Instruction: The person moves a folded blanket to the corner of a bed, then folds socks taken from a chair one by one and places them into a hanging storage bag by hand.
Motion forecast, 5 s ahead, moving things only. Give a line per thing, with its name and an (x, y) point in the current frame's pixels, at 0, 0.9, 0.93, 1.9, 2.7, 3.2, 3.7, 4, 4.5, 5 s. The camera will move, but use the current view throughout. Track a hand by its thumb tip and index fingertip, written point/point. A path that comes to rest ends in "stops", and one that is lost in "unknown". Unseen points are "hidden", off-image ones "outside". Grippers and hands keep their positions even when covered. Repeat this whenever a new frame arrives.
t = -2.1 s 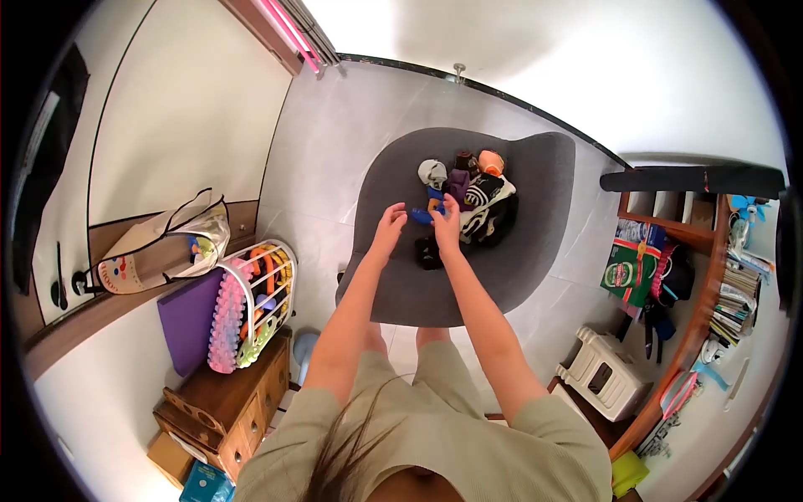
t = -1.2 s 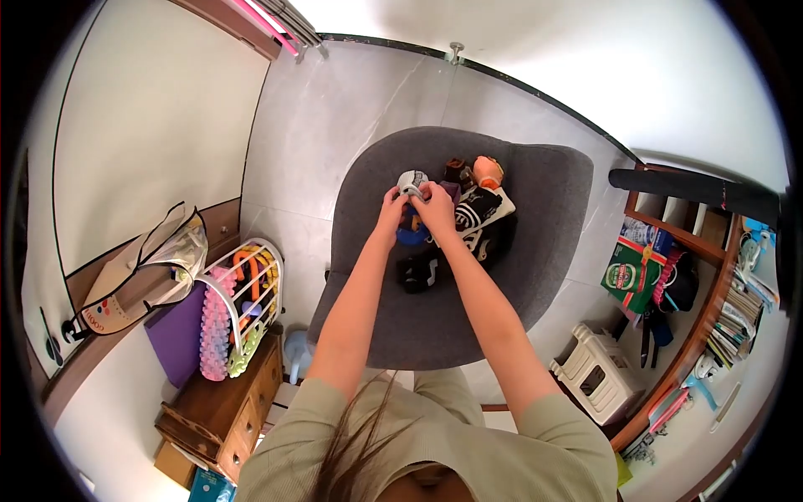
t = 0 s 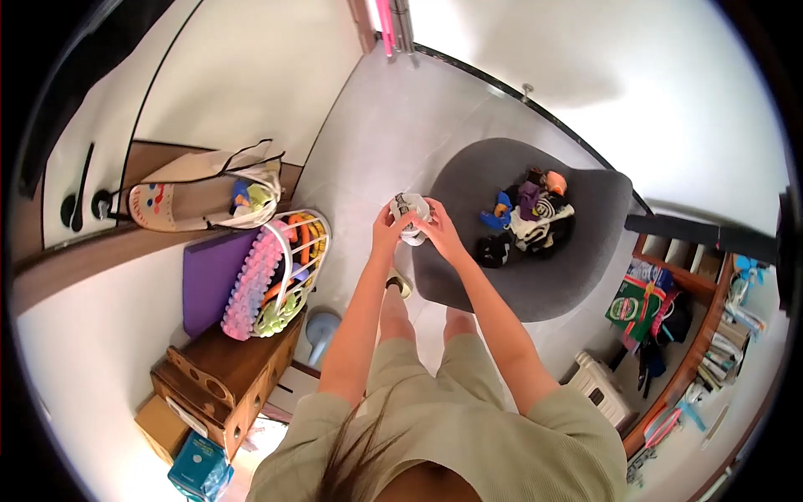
light gray rolled socks: (409, 213) (255, 206) (247, 202) (241, 175) stops
black socks with gray patch: (493, 248) (493, 248) (493, 248) (493, 248) (493, 248) (499, 249) (508, 252) (512, 232) (472, 213) (363, 222)
left hand: (411, 212)/(401, 201) (228, 220)/(220, 218) (223, 219)/(213, 218) (312, 212)/(311, 200) (484, 238)/(484, 234) (504, 260)/(501, 255) (512, 254)/(509, 245) (523, 224)/(525, 225) (470, 212)/(463, 206) (338, 237)/(340, 225)
right hand: (415, 221)/(422, 199) (235, 219)/(246, 209) (231, 216)/(239, 209) (319, 210)/(313, 205) (507, 244)/(500, 238) (511, 258)/(506, 254) (528, 252)/(529, 251) (535, 238)/(529, 229) (486, 208)/(480, 206) (358, 215)/(357, 216)

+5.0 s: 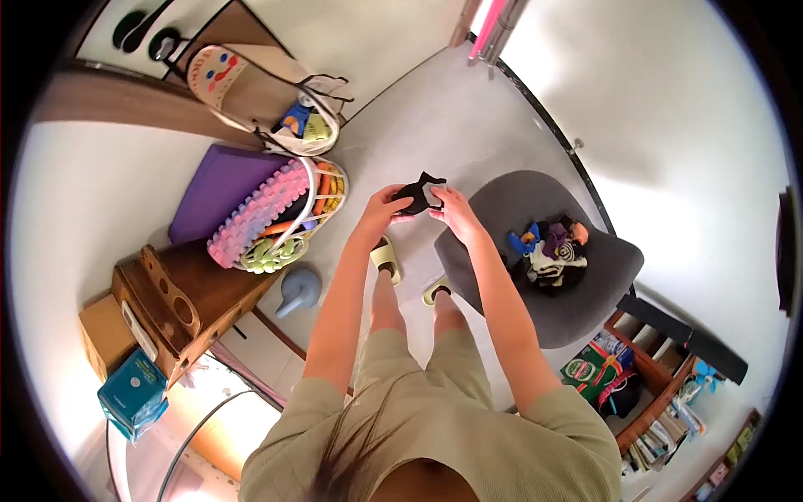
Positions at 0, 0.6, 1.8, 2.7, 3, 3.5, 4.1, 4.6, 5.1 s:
black socks with gray patch: (419, 196) (335, 140) (289, 119) stops
black socks with white stripes: (568, 251) (568, 251) (568, 251) (568, 251) (568, 251) (565, 252) (562, 241) (490, 200) (376, 165)
left hand: (411, 198)/(411, 189) (297, 152)/(293, 153) (327, 148)/(336, 142) (544, 235)/(543, 235) (568, 260)/(564, 255) (577, 259)/(572, 245) (583, 254)/(576, 239) (508, 209)/(500, 195) (362, 167)/(360, 167)
right hand: (435, 187)/(430, 188) (324, 135)/(326, 142) (362, 147)/(352, 141) (548, 255)/(548, 246) (566, 270)/(572, 264) (583, 256)/(587, 256) (590, 258)/(587, 261) (530, 212)/(530, 215) (393, 171)/(398, 169)

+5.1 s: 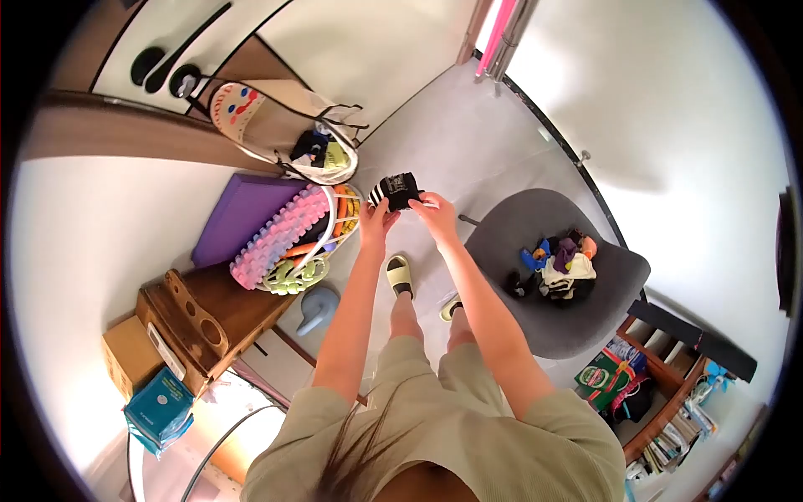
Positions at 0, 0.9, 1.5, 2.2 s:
black socks with white stripes: (394, 192) (311, 145) stops
left hand: (384, 199)/(382, 197) (309, 185)/(306, 177) (355, 198)/(353, 187) (505, 255)/(508, 245)
right hand: (413, 202)/(417, 199) (306, 173)/(309, 160) (372, 194)/(368, 182) (509, 252)/(507, 243)

